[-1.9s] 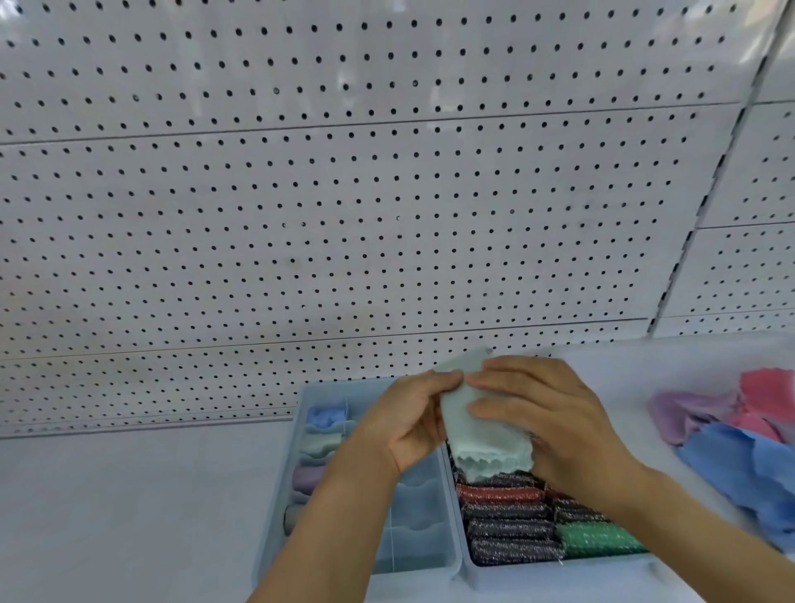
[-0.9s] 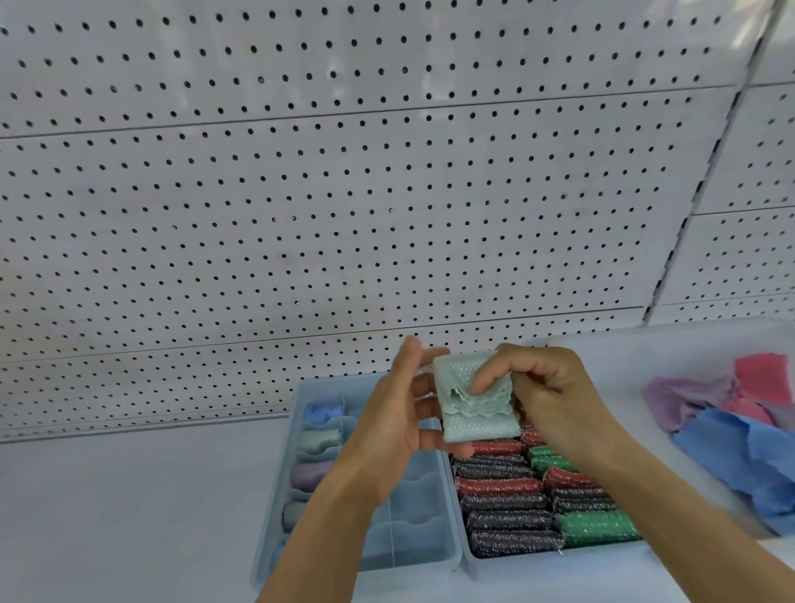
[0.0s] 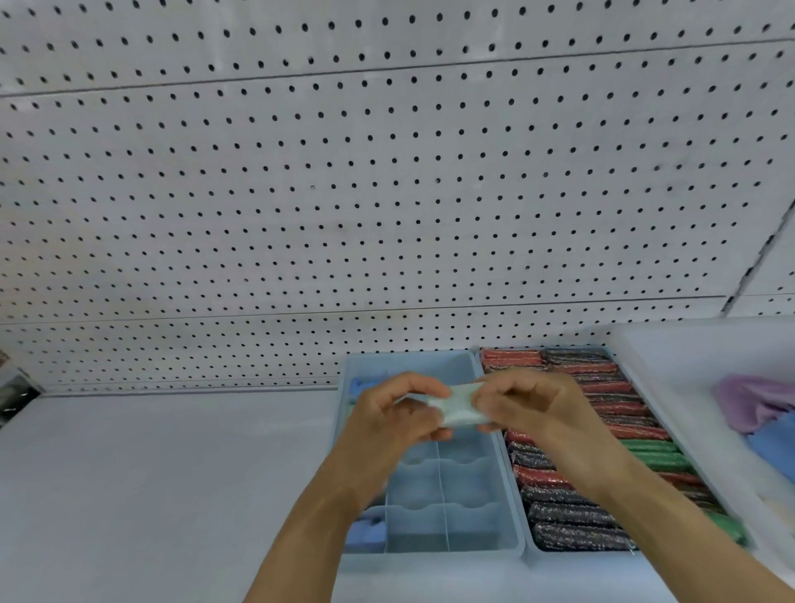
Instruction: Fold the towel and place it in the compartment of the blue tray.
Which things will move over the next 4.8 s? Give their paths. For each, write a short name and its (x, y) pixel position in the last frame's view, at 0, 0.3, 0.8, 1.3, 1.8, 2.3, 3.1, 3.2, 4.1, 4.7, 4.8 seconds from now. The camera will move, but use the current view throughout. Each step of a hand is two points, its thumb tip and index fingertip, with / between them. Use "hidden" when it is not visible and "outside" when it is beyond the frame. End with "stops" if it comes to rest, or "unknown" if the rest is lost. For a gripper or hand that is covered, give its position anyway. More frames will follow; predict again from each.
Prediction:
mint green towel: (460, 405) (423, 428) (409, 379) (403, 389) stops
blue towel: (778, 444) (778, 444) (778, 444) (778, 444) (778, 444) (778, 444) outside (772, 356) (535, 337) (550, 380) (555, 380)
left hand: (437, 413)/(447, 401) (397, 437)/(413, 411) (362, 419)/(341, 374) (362, 417)/(343, 371) (385, 404)/(366, 370) (790, 493)/(759, 447) outside/(772, 331) outside/(761, 295) (456, 245)/(428, 272) (558, 303)/(599, 268) (562, 320)/(613, 260)
right hand: (474, 408)/(474, 402) (428, 446)/(421, 431) (417, 381)/(409, 372) (411, 395)/(410, 391) (494, 385)/(478, 378) outside outside outside (673, 256)/(680, 274) (579, 271)/(565, 274) (566, 287)/(568, 270)

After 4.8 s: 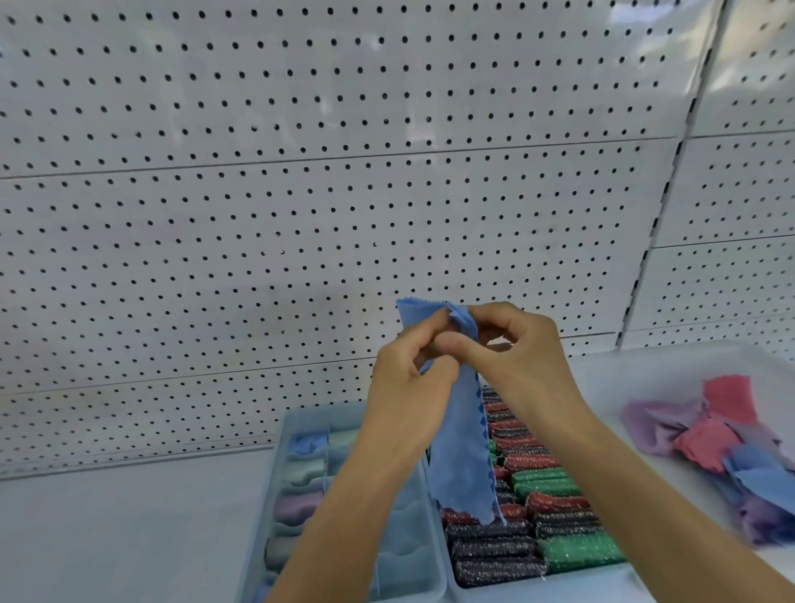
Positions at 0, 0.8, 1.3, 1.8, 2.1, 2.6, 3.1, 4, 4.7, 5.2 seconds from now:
blue towel: (460, 416) (447, 392) (451, 392) (453, 408) (459, 409) (473, 378) (450, 368) (463, 301) (486, 318) (484, 340)
left hand: (447, 362)/(476, 310) (402, 307)/(404, 315) (403, 297)/(407, 307) (428, 306)/(426, 322) (444, 299)/(460, 311) (463, 341)/(416, 294) (469, 324)/(465, 300) (422, 398)/(465, 396) (517, 372)/(488, 358) (505, 364)/(492, 375)
right hand: (446, 334)/(448, 320) (496, 306)/(497, 313) (493, 295)/(495, 309) (481, 309)/(485, 322) (458, 305)/(451, 310) (472, 263)/(475, 268) (458, 257)/(443, 288) (481, 190)/(485, 186) (471, 207)/(477, 207) (470, 247)/(474, 246)

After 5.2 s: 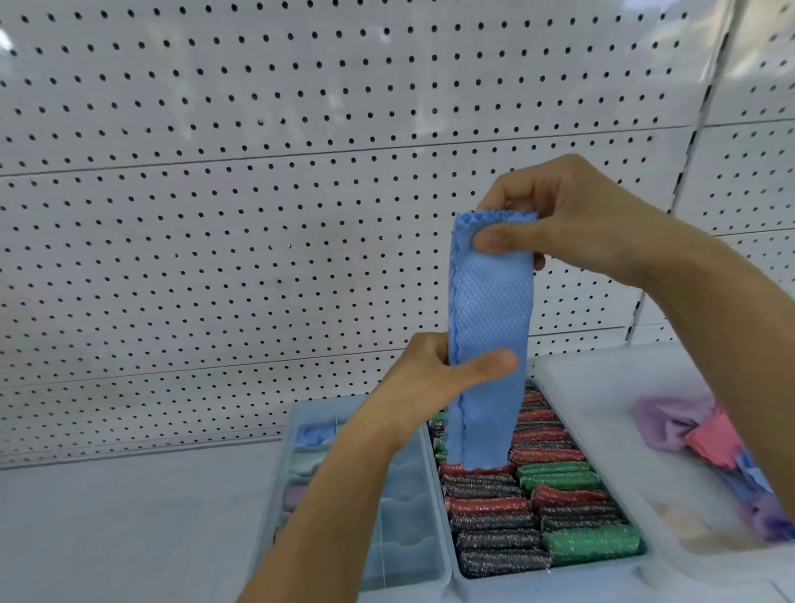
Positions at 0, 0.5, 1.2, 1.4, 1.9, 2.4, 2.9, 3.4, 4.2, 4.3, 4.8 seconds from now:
blue towel: (489, 333) (448, 386) (472, 383) (464, 390) (458, 383) (451, 398) (423, 384) (383, 398) (344, 405) (346, 420) (349, 456)
left hand: (509, 356)/(497, 368) (426, 366)/(439, 364) (411, 342)/(470, 349) (475, 346)/(471, 355) (455, 353)/(461, 354) (404, 369)/(434, 359) (419, 390)/(417, 374) (377, 398)/(383, 384) (326, 417)/(334, 390) (328, 427)/(336, 404) (302, 459)/(306, 421)
right hand: (474, 239)/(478, 238) (479, 394)/(469, 389) (480, 333)/(476, 337) (471, 320)/(458, 313) (460, 364)/(453, 356) (480, 367)/(469, 385) (443, 386)/(436, 369) (396, 396)/(387, 381) (356, 417)/(351, 395) (353, 434)/(349, 418) (371, 443)/(365, 446)

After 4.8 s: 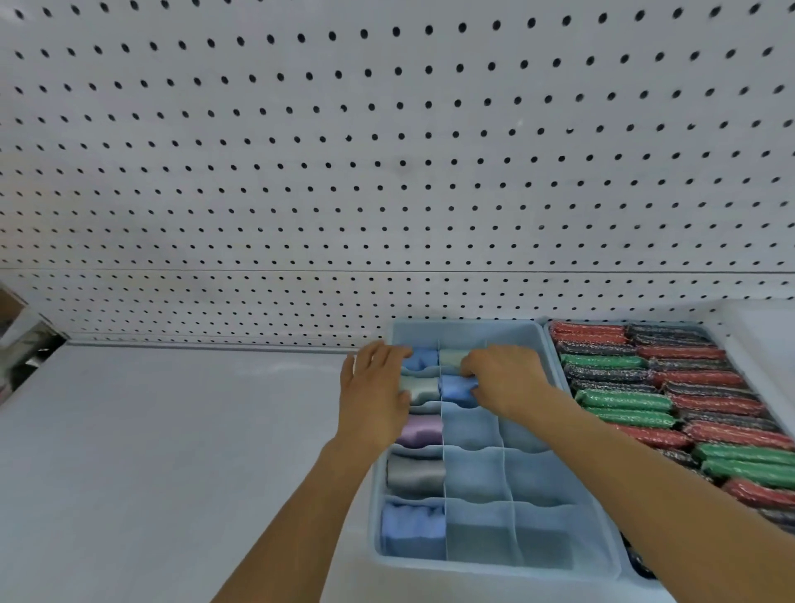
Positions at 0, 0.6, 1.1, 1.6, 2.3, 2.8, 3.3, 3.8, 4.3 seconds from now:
pale beige towel: outside outside outside outside outside outside (767, 331) (769, 368) (789, 369)
left hand: (406, 386)/(410, 344) (399, 388)/(408, 351) (473, 381)/(463, 351) outside outside outside (647, 140)/(649, 165) (765, 155)/(692, 206) (607, 358)/(575, 368)
right hand: (485, 378)/(476, 379) (490, 382)/(481, 383) (609, 390)/(582, 376) outside outside outside outside outside outside

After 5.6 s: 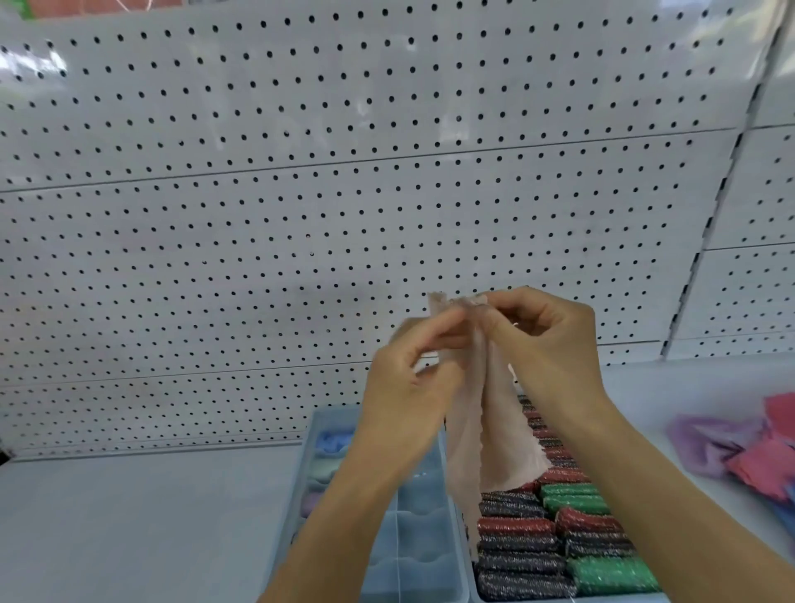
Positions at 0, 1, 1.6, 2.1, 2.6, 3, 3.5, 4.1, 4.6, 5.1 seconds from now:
pale beige towel: (484, 410) (487, 372) (466, 375) (438, 380) (445, 368) (451, 376) (438, 347) (440, 355) (452, 351) (458, 385)
left hand: (456, 350)/(468, 300) (470, 406)/(464, 408) (353, 348)/(324, 324) (339, 386)/(342, 353) (343, 358)/(351, 362) (383, 344)/(379, 346) (477, 337)/(454, 329) (412, 298)/(422, 296) (446, 347)/(453, 359) (443, 375)/(455, 357)
right hand: (474, 308)/(471, 305) (454, 264)/(470, 270) (542, 290)/(554, 269) (545, 349)/(525, 340) (538, 337)/(528, 344) (498, 320)/(504, 337) (480, 286)/(453, 335) (447, 354)/(449, 355) (459, 350)/(454, 331) (476, 366)/(467, 361)

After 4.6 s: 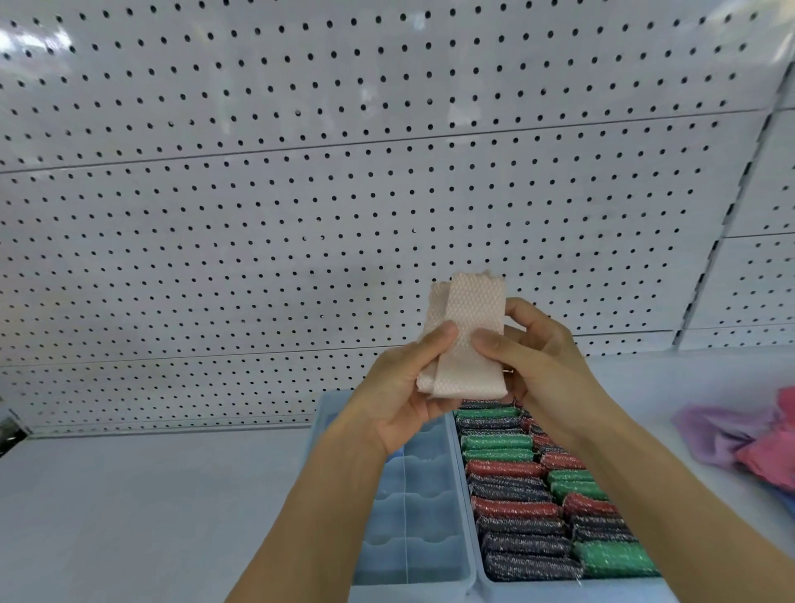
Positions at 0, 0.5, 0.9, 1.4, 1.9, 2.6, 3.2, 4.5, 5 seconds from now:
pale beige towel: (466, 336) (472, 369) (451, 370) (437, 381) (395, 408) (374, 475) (377, 480) stops
left hand: (460, 331)/(466, 344) (456, 359)/(469, 341) (446, 375)/(449, 358) (414, 380)/(428, 379) (374, 419)/(387, 394) (367, 468)/(373, 453) (321, 484)/(331, 453) (487, 439)/(478, 434) (595, 417)/(598, 407)
right hand: (473, 334)/(467, 316) (490, 351)/(481, 345) (491, 348)/(455, 326) (462, 379)/(452, 374) (408, 424)/(404, 401) (381, 474)/(379, 465) (403, 460)/(400, 459) (662, 404)/(657, 405) (698, 436)/(704, 437)

